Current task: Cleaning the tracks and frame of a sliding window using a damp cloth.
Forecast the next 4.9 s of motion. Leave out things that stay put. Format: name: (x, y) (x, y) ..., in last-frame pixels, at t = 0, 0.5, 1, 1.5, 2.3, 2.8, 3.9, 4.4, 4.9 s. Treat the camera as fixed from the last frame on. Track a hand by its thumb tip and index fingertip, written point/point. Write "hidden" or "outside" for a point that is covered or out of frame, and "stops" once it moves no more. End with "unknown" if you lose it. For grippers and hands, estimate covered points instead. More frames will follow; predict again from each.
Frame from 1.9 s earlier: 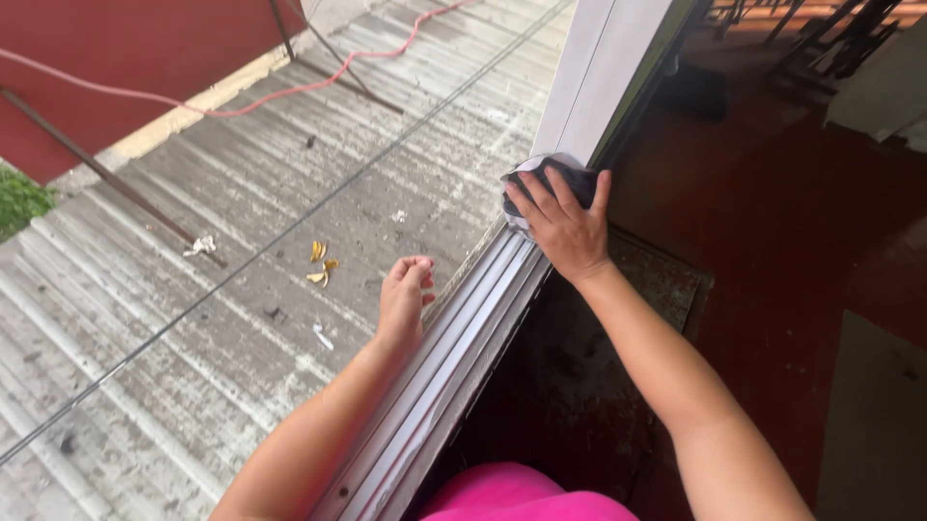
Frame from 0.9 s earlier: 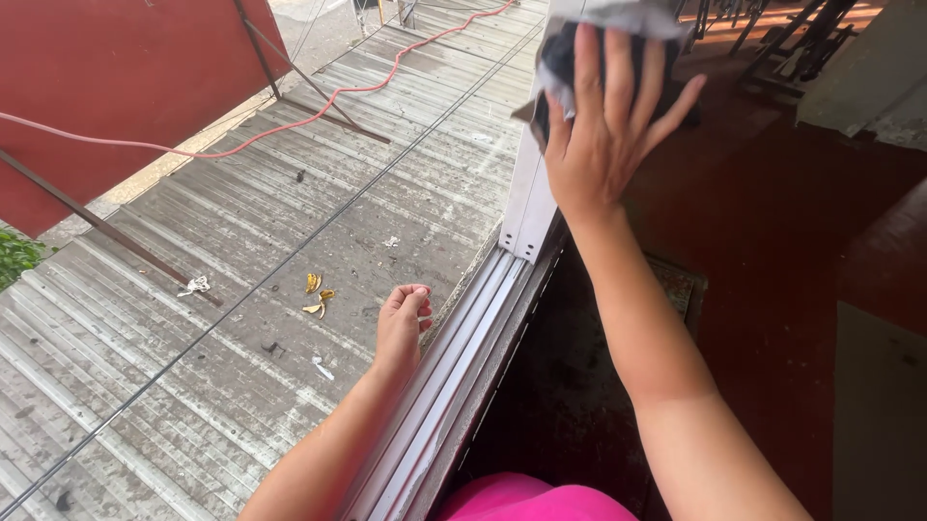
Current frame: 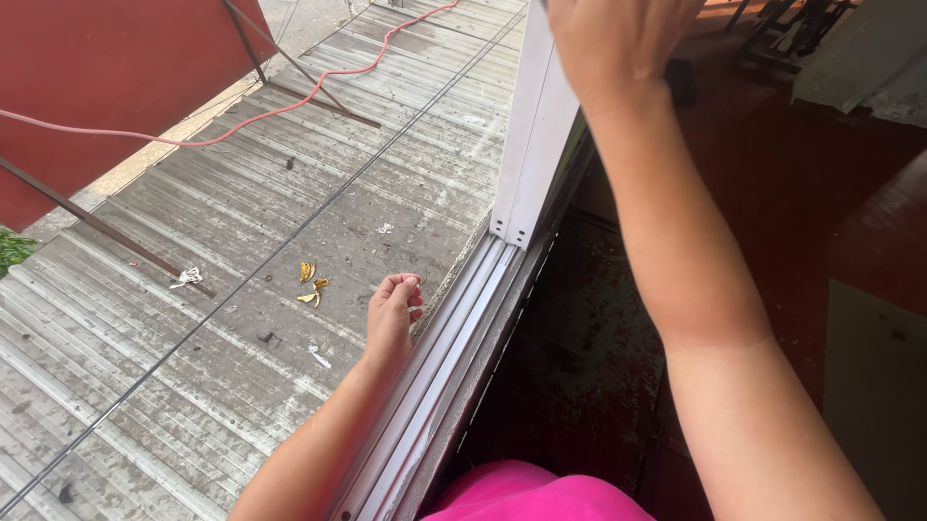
grey and black cloth: (548, 151) (530, 194) (546, 20) (531, 185) (568, 99) (487, 247) (460, 322) (471, 321) (453, 286)
left hand: (413, 280)/(417, 278) (416, 281)/(419, 280) (415, 287)/(418, 287) (430, 284)/(433, 283) (419, 286)/(425, 284) (404, 277)/(412, 277) (379, 269)/(396, 266) (433, 277)/(422, 249) (513, 308)/(497, 271)
right hand: (521, 10)/outside (508, 212)/(485, 181) (521, 18)/outside (508, 207)/(483, 181) (499, 120)/(510, 76) (454, 276)/(454, 246) (428, 369)/(418, 329) (490, 296)/(467, 259) (508, 258)/(467, 233)

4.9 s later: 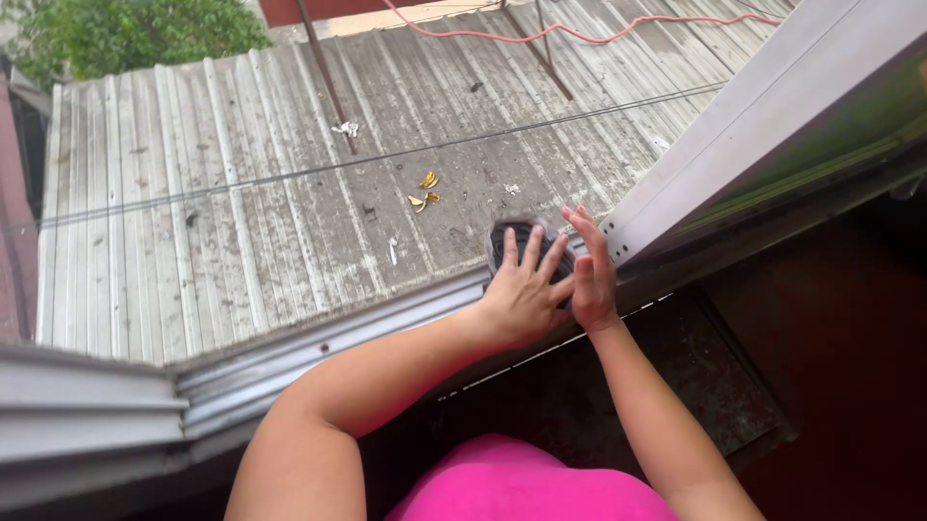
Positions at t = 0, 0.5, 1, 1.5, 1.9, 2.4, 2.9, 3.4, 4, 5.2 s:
grey and black cloth: (529, 258) (291, 298) (343, 286) (494, 226) (283, 300) (473, 228) (438, 244) (344, 275) (316, 285) (291, 295)
left hand: (566, 315)/(578, 273) (356, 286)/(325, 281) (394, 271)/(350, 266) (529, 229)/(515, 212) (318, 279)/(297, 277) (509, 219)/(484, 212) (479, 242)/(460, 228) (383, 256)/(355, 258) (364, 260)/(338, 266) (343, 276)/(309, 268)
right hand: (587, 264)/(569, 217) (439, 279)/(430, 240) (462, 279)/(449, 221) (524, 227)/(522, 186) (505, 228)/(510, 195) (522, 243)/(520, 190) (498, 238)/(503, 193) (488, 233)/(496, 212) (476, 249)/(479, 217) (424, 286)/(423, 237)

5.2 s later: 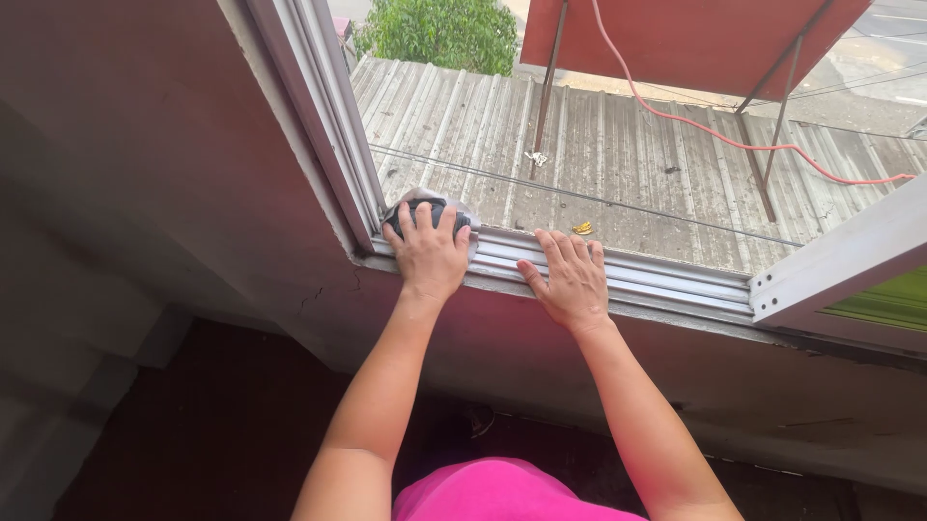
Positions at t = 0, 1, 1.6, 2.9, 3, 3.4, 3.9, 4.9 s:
grey and black cloth: (429, 221) (433, 238) (410, 234) (472, 249) (419, 232) (479, 252) (477, 250) (593, 264)
left hand: (468, 228)/(450, 211) (463, 254)/(458, 235) (433, 239)/(427, 221) (498, 267)/(494, 246) (448, 245)/(443, 225) (511, 273)/(503, 245) (512, 274)/(502, 242) (612, 309)/(622, 266)
right hand: (520, 265)/(540, 232) (515, 265)/(536, 230) (510, 263)/(528, 230) (507, 262)/(524, 228) (507, 263)/(524, 227) (506, 267)/(522, 228) (505, 264)/(521, 228) (565, 293)/(564, 264)

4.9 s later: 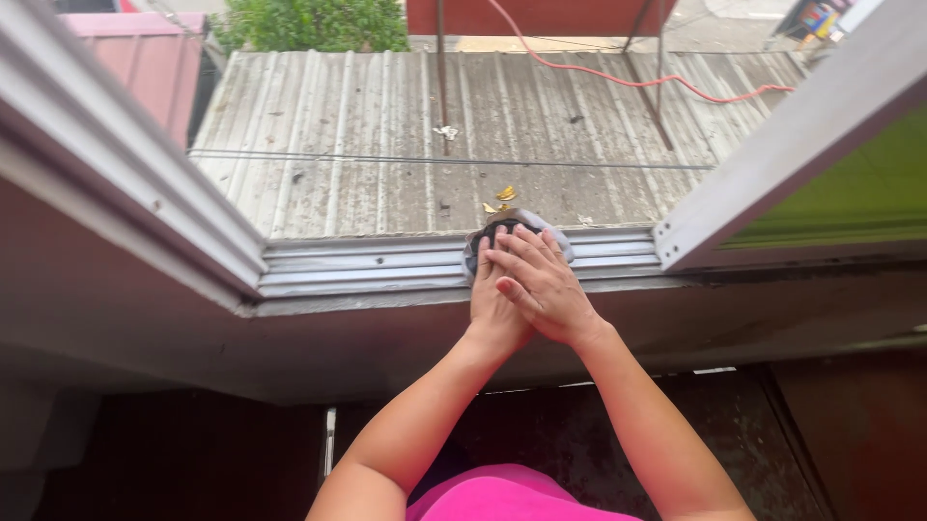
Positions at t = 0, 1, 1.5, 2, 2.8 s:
grey and black cloth: (516, 243) (589, 245) (366, 268) (384, 266) (593, 248)
left hand: (546, 282)/(545, 236) (597, 281)/(615, 245) (374, 299)/(374, 252) (403, 309)/(394, 254) (601, 272)/(611, 244)
right hand: (495, 284)/(487, 252) (553, 286)/(547, 242) (319, 337)/(314, 271) (344, 316)/(336, 266) (567, 243)/(574, 212)

